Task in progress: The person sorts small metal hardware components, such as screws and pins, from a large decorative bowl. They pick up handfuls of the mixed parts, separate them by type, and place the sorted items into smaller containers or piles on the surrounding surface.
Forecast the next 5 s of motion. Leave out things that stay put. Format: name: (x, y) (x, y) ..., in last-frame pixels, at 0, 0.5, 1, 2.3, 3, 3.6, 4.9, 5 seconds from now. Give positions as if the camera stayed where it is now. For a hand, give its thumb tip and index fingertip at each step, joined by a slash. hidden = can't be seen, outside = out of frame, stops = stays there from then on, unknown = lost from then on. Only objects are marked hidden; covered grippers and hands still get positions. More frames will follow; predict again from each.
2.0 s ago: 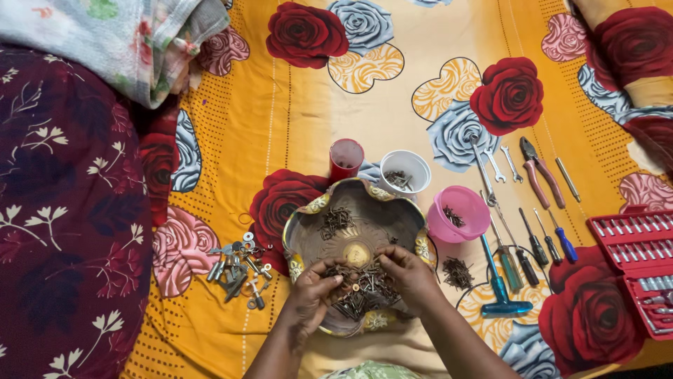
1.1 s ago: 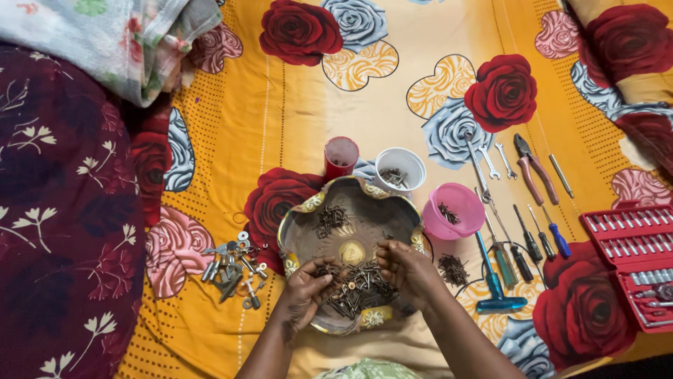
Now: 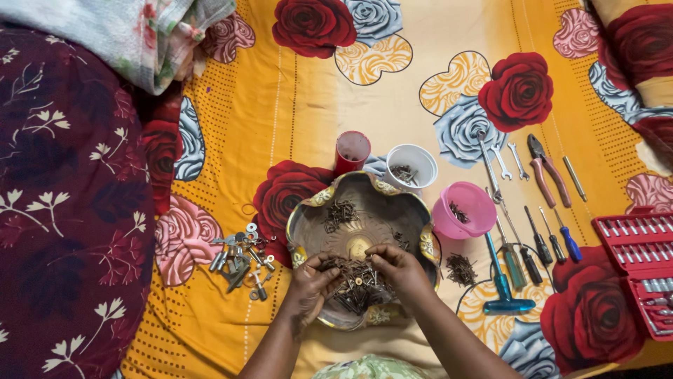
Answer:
right hand: (374, 259)/(368, 256) (364, 243)/(361, 241) (363, 228)/(359, 225) (355, 258)/(350, 263) (358, 259)/(352, 259) (372, 249)/(357, 251) (373, 257)/(366, 251) (374, 257)/(367, 252)

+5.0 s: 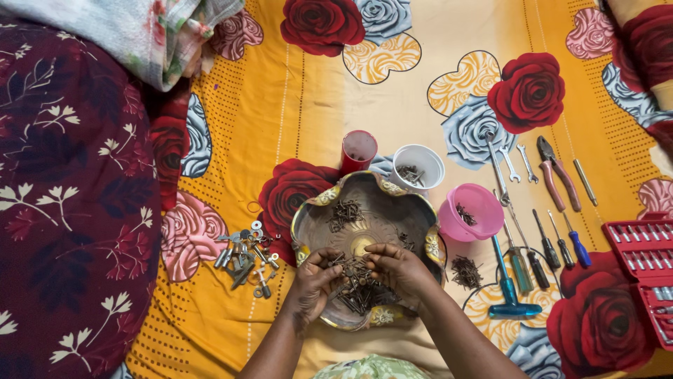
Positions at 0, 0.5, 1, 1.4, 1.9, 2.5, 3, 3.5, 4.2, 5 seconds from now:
right hand: (377, 256)/(370, 251) (379, 252)/(366, 252) (388, 253)/(374, 250) (448, 227)/(439, 219) (511, 211)/(474, 204) (486, 216)/(458, 207) (494, 244)/(493, 230) (505, 211)/(502, 198) (355, 268)/(351, 256) (377, 254)/(369, 250)

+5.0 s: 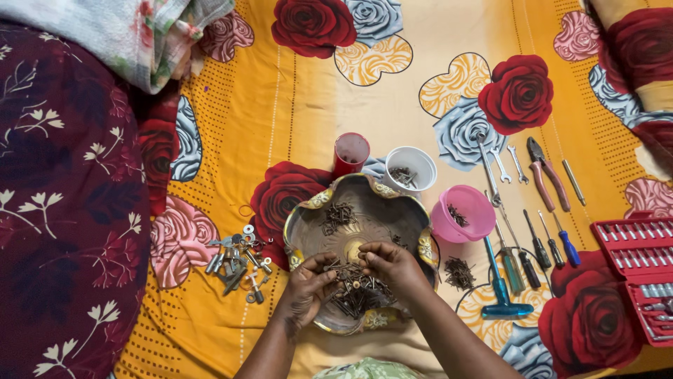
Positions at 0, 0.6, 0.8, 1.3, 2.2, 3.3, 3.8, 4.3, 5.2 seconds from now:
right hand: (370, 254)/(362, 250) (422, 173)/(420, 168) (425, 171)/(424, 166) (425, 218)/(413, 207) (347, 265)/(342, 255) (351, 257)/(347, 259) (359, 253)/(349, 249) (357, 256)/(347, 251) (349, 263)/(344, 258)

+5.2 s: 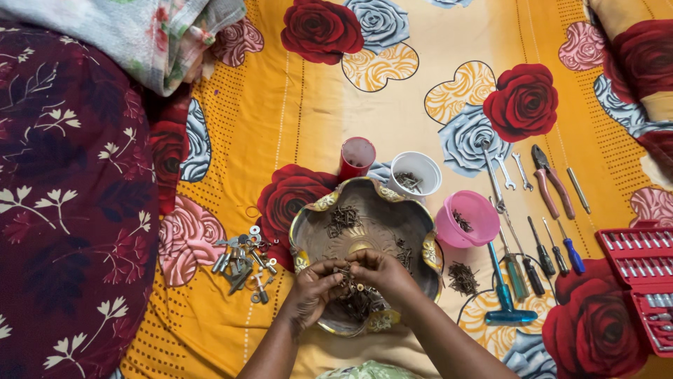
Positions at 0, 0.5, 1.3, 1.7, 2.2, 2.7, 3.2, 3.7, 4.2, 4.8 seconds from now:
handful of small rusty screws and nails: (340, 272) (340, 274) (340, 273) (335, 273) (341, 279) (340, 285) (342, 286) (340, 285) (337, 285) (329, 271)
right hand: (354, 267)/(349, 263) (351, 268)/(348, 270) (364, 257)/(360, 261) (375, 248)/(370, 255) (362, 254)/(363, 260) (350, 268)/(352, 270) (357, 263)/(349, 267) (356, 262)/(349, 268) (345, 276)/(346, 277) (360, 222)/(359, 226)

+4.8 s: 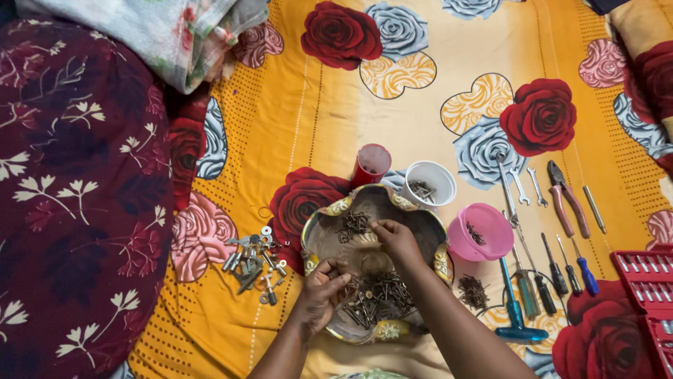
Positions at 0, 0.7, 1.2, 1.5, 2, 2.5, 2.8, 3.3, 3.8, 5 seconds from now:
right hand: (373, 224)/(371, 228) (362, 273)/(358, 270) (366, 268)/(359, 271) (371, 268)/(361, 270) (376, 257)/(372, 261) (374, 263)/(375, 265) (375, 266)/(381, 267) (367, 272)/(363, 264) (377, 260)/(375, 258) (388, 250)/(387, 246)

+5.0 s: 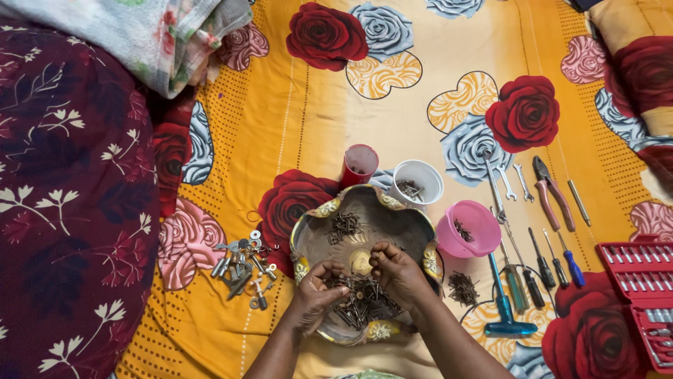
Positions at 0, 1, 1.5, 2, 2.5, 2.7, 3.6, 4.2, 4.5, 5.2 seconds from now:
right hand: (378, 254)/(377, 251) (356, 232)/(355, 228) (361, 232)/(358, 231) (359, 218)/(354, 217) (353, 269)/(349, 269) (346, 281)/(343, 277) (367, 253)/(361, 259) (476, 217)/(470, 214) (412, 239)/(409, 236) (351, 284)/(350, 282)

